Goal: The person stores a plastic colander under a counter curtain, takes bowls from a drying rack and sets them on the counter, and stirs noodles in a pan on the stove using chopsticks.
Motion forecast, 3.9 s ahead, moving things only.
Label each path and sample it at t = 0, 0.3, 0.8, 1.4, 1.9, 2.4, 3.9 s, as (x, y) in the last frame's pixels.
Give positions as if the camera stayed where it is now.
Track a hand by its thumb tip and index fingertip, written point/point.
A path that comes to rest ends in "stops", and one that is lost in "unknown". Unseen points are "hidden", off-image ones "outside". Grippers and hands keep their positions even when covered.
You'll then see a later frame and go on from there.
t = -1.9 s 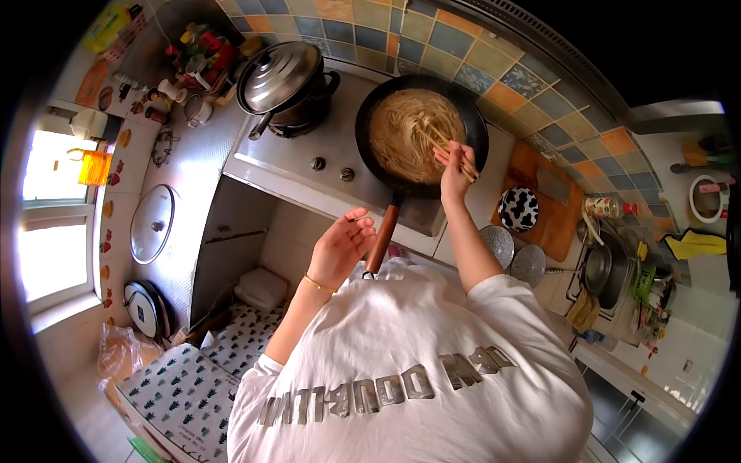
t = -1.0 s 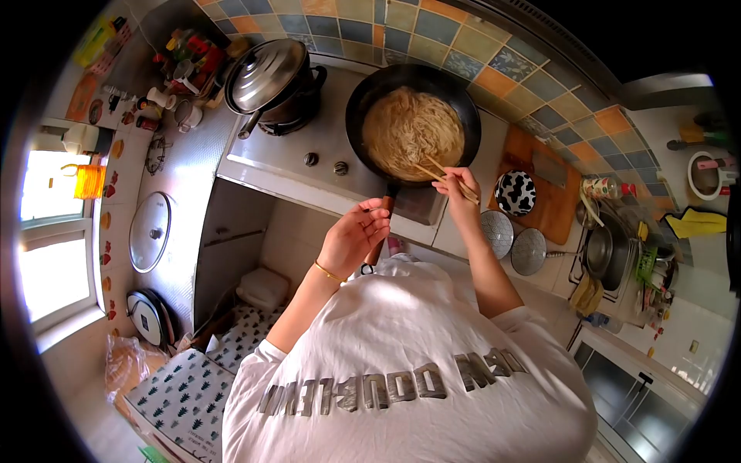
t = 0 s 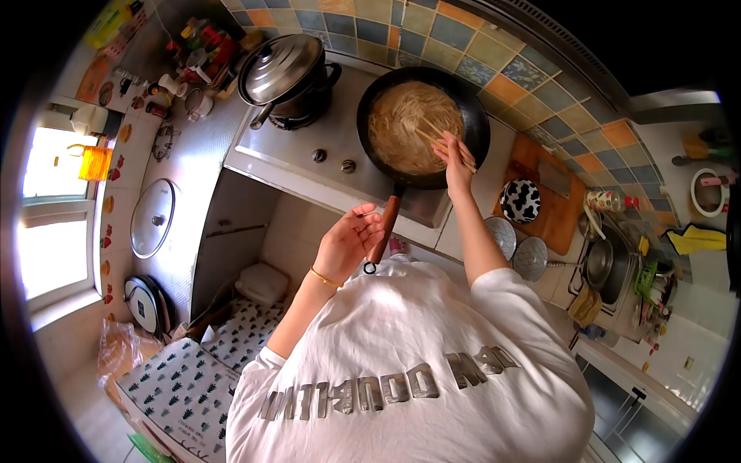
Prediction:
pair of wooden chopsticks: (446, 144) (439, 121) (460, 167) (503, 172) (437, 182) (456, 143) (447, 159)
left hand: (358, 216)/(371, 209) (357, 215)/(371, 206) (376, 214)/(387, 203) stops
right hand: (453, 138)/(444, 133) (458, 122)/(446, 115) (466, 165)/(460, 157) (519, 173)/(509, 165) (438, 181)/(433, 173) (456, 147)/(455, 139) (448, 163)/(445, 155)

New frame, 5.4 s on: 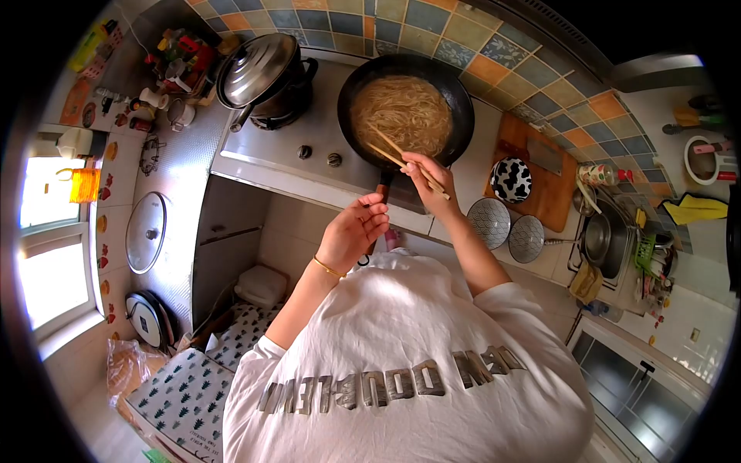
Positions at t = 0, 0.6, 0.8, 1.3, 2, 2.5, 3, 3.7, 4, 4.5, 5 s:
pair of wooden chopsticks: (408, 163) (457, 147) (457, 145) (404, 162) (472, 135) (453, 130) (417, 145) (466, 150) (491, 128) (458, 131) (410, 143)
right hand: (411, 165)/(407, 159) (456, 142)/(453, 136) (462, 141)/(458, 138) (403, 158)/(401, 153) (476, 133)/(473, 127) (462, 123)/(454, 119) (429, 139)/(420, 136) (465, 147)/(462, 142) (504, 125)/(496, 122) (468, 126)/(458, 124) (419, 141)/(410, 134)

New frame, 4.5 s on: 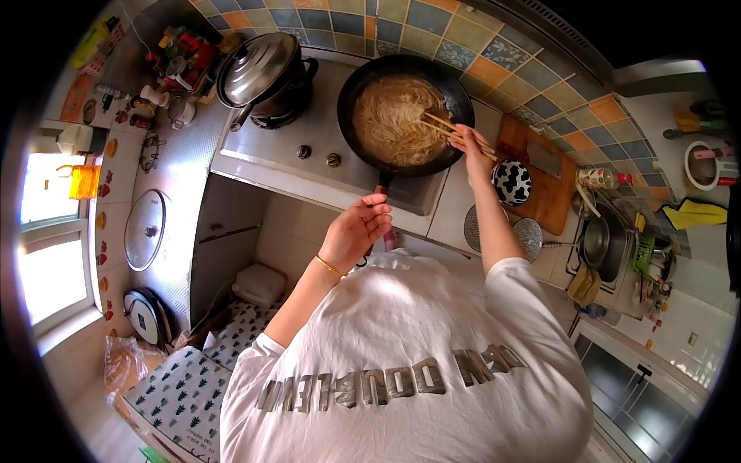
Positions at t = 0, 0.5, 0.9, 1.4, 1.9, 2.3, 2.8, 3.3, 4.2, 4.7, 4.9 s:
pair of wooden chopsticks: (457, 133) (410, 144) (412, 166) (454, 157) (467, 129) (424, 127) (436, 154) (487, 138) (450, 111) (463, 132) (446, 141)
left hand: (368, 209)/(380, 200) (368, 207)/(380, 197) (368, 205)/(381, 196) (368, 205)/(379, 195) (367, 206)/(378, 194) (363, 207)/(374, 195) (361, 206)/(372, 195) (365, 209)/(376, 198) (344, 217)/(355, 204) stops
right hand: (467, 128)/(457, 126) (418, 142)/(409, 136) (413, 171)/(406, 161) (449, 151)/(445, 140) (471, 128)/(467, 121) (428, 127)/(422, 120) (437, 154)/(433, 148) (493, 138)/(488, 132) (464, 111)/(453, 110) (475, 129)/(468, 124) (458, 137)/(449, 132)

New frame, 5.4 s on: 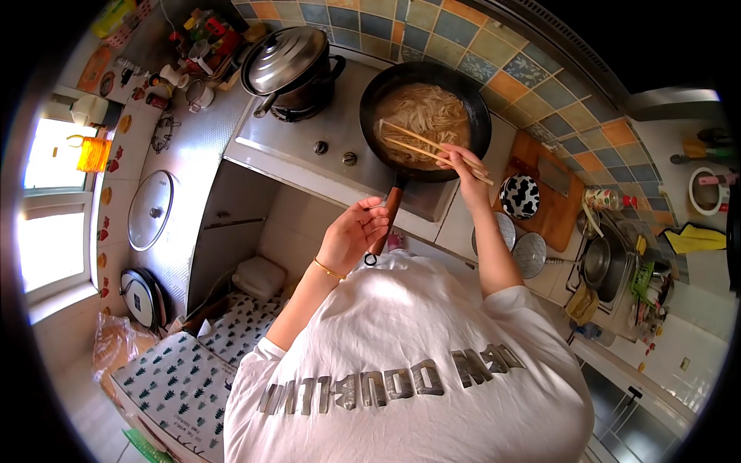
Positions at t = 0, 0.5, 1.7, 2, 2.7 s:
pair of wooden chopsticks: (434, 150) (447, 142) (483, 173) (463, 153) (440, 133)
left hand: (363, 209)/(377, 202) (365, 212)/(377, 202) (375, 207)/(387, 198) (371, 209)/(380, 199) (400, 227)/(400, 222)
right hand: (456, 152)/(445, 146) (453, 135)/(446, 132) (496, 166)/(489, 170) (474, 148)/(467, 149) (444, 123)/(439, 123)

